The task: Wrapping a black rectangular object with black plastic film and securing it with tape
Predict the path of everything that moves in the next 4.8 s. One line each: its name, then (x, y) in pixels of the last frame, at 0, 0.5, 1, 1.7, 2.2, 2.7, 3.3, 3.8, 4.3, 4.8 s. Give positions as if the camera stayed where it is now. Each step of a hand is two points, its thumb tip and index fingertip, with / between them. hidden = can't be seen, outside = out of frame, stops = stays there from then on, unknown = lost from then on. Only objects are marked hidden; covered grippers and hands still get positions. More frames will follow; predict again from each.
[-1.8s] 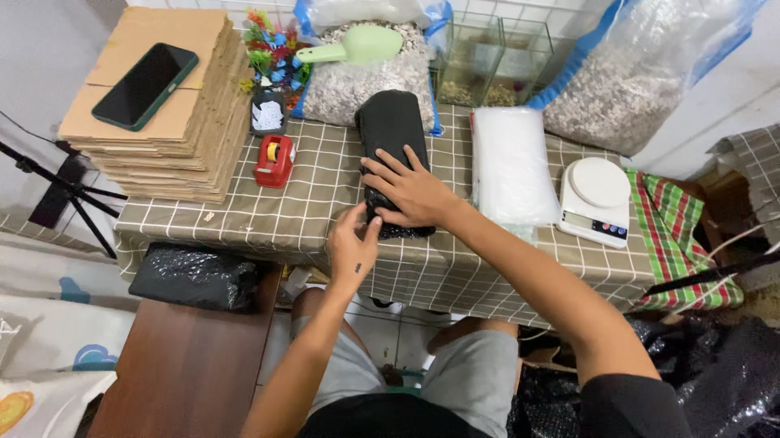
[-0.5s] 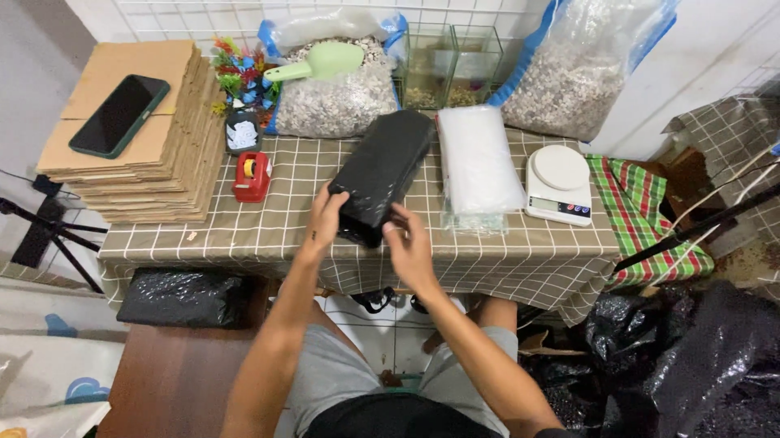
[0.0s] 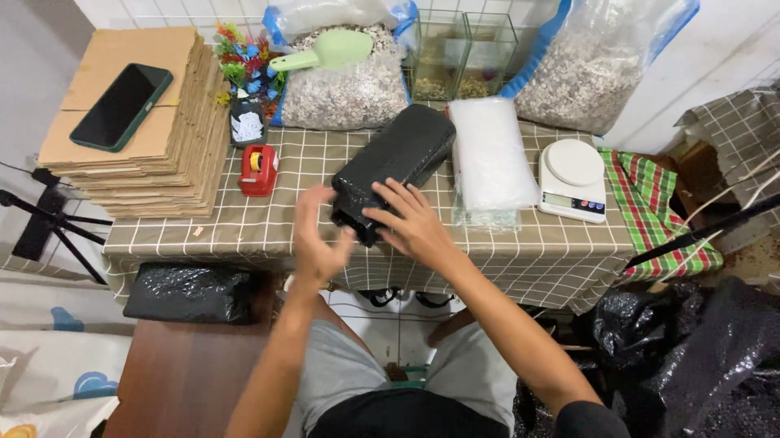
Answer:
left hand: (351, 227)/(334, 192) (352, 221)/(339, 169) (372, 217)/(364, 199) (392, 209)/(391, 180) (411, 225)/(399, 184) (408, 225)/(398, 186) (405, 213)/(396, 186) (405, 211)/(397, 186) (404, 217)/(404, 183) (415, 217)/(417, 183)
right hand: (377, 229)/(365, 213) (373, 220)/(369, 218) (412, 217)/(402, 219) (405, 219)/(420, 211) (407, 213)/(414, 206) (404, 215)/(411, 208) (418, 217)/(414, 189) (441, 191)/(429, 180) (430, 149)/(417, 152) (245, 165)/(264, 162)

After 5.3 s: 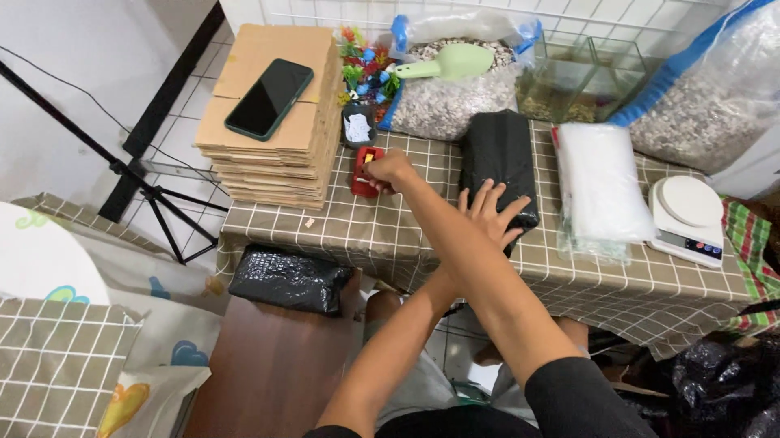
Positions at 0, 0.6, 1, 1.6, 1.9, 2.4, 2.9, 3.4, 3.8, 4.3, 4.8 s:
red tape dispenser: (367, 172) (374, 180) (374, 182) (363, 204) stops
left hand: (520, 233)/(527, 202) (522, 232)/(528, 201) (522, 232)/(528, 202) (523, 232)/(529, 200) (522, 233)/(527, 200) (523, 238)/(526, 203) (519, 238)/(523, 203) (518, 236)/(523, 202) (518, 236)/(522, 203) (516, 232)/(521, 200) (521, 237)/(499, 226)
right hand: (368, 173)/(371, 178) (372, 174)/(381, 179) (376, 169)/(382, 178) (374, 194)/(381, 196) (373, 193)/(385, 198) (375, 197)/(384, 200) (377, 196)/(383, 197) (376, 195)/(390, 195) (385, 206)/(389, 208) (389, 207)/(391, 214) (506, 200)/(500, 190)

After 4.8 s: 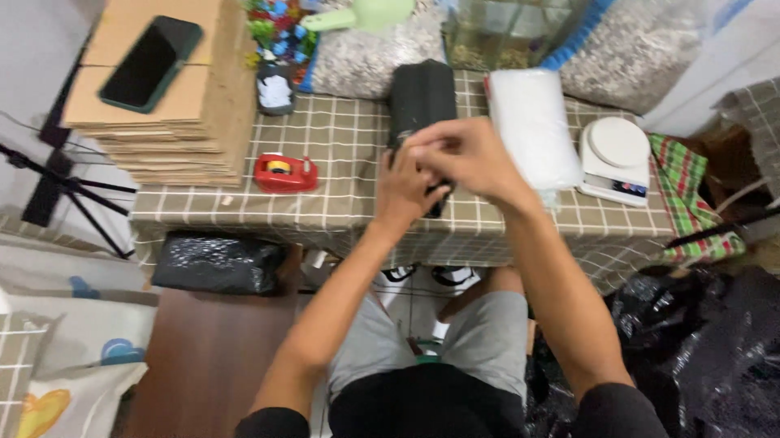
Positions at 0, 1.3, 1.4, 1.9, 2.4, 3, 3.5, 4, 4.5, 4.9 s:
left hand: (452, 190)/(430, 181) (444, 185)/(451, 154) stops
right hand: (413, 149)/(408, 139) (465, 194)/(460, 193) (464, 192)/(459, 193) (449, 195)/(449, 192) (448, 186)/(452, 187) (448, 185)/(456, 186) (461, 193)/(467, 168) (458, 189)/(462, 185) (455, 183)/(455, 178) (454, 176)/(456, 167)

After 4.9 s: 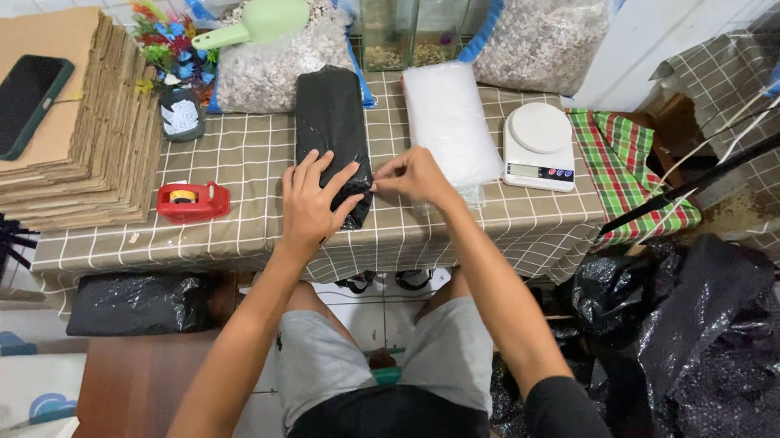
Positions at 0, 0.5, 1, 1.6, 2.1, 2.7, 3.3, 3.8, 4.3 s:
black plastic-wrapped box: (333, 140) (332, 143) (333, 148) (347, 143) (345, 147) (337, 130) (347, 139) (357, 139) (356, 150)
left hand: (363, 194)/(356, 165) (360, 204)/(347, 154) (300, 188)/(297, 171) (307, 161)/(299, 139) (311, 150)/(300, 109) (363, 180)/(336, 142) (315, 138)/(297, 98) (335, 98)/(321, 53) (325, 95)/(328, 81)
right hand: (369, 186)/(370, 177) (394, 177)/(390, 166) (356, 200)/(369, 167) (403, 105)/(388, 98) (413, 156)/(430, 113) (396, 61)/(390, 50) (374, 129)/(391, 75) (394, 103)/(389, 55) (387, 103)/(386, 92)

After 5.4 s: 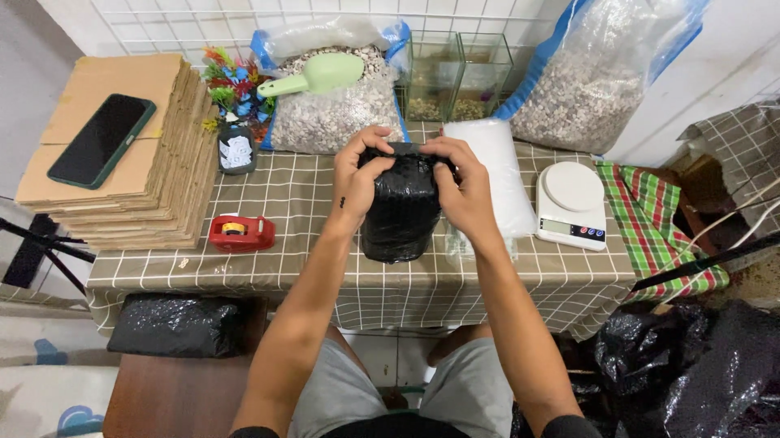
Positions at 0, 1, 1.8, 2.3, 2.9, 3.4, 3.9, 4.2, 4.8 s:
red tape dispenser: (241, 232) (241, 232) (241, 232) (241, 233) (239, 233) (237, 222) (255, 226) (234, 194) (245, 205)
left hand: (390, 156)/(389, 151) (389, 165)/(390, 163) (330, 139)/(338, 122) (216, 214)/(221, 229) (259, 225)/(252, 237) (270, 219)/(202, 221) (279, 243)/(227, 230) (250, 212)/(196, 196) (225, 207)/(231, 226)
right hand: (441, 164)/(421, 148) (432, 162)/(426, 151) (395, 181)/(388, 168) (395, 180)/(389, 169) stops

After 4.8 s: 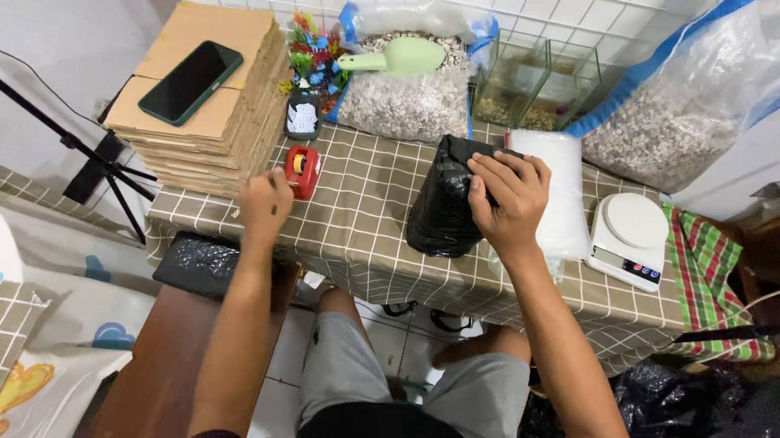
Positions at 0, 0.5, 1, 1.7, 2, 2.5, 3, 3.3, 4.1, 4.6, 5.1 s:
black plastic-wrapped box: (451, 197) (452, 197) (450, 198) (458, 202) (462, 202) (466, 206) (465, 203) (465, 203) (466, 201) (469, 207) (471, 205)
left hand: (283, 169)/(284, 188) (297, 170)/(292, 179) (294, 179)/(294, 182) (324, 189)/(329, 178) (441, 169)/(431, 131) (462, 153)/(472, 134) (434, 179)/(423, 165) (429, 194)/(424, 171) (429, 195)/(430, 193) (463, 161)/(463, 155) (453, 160)/(455, 157)

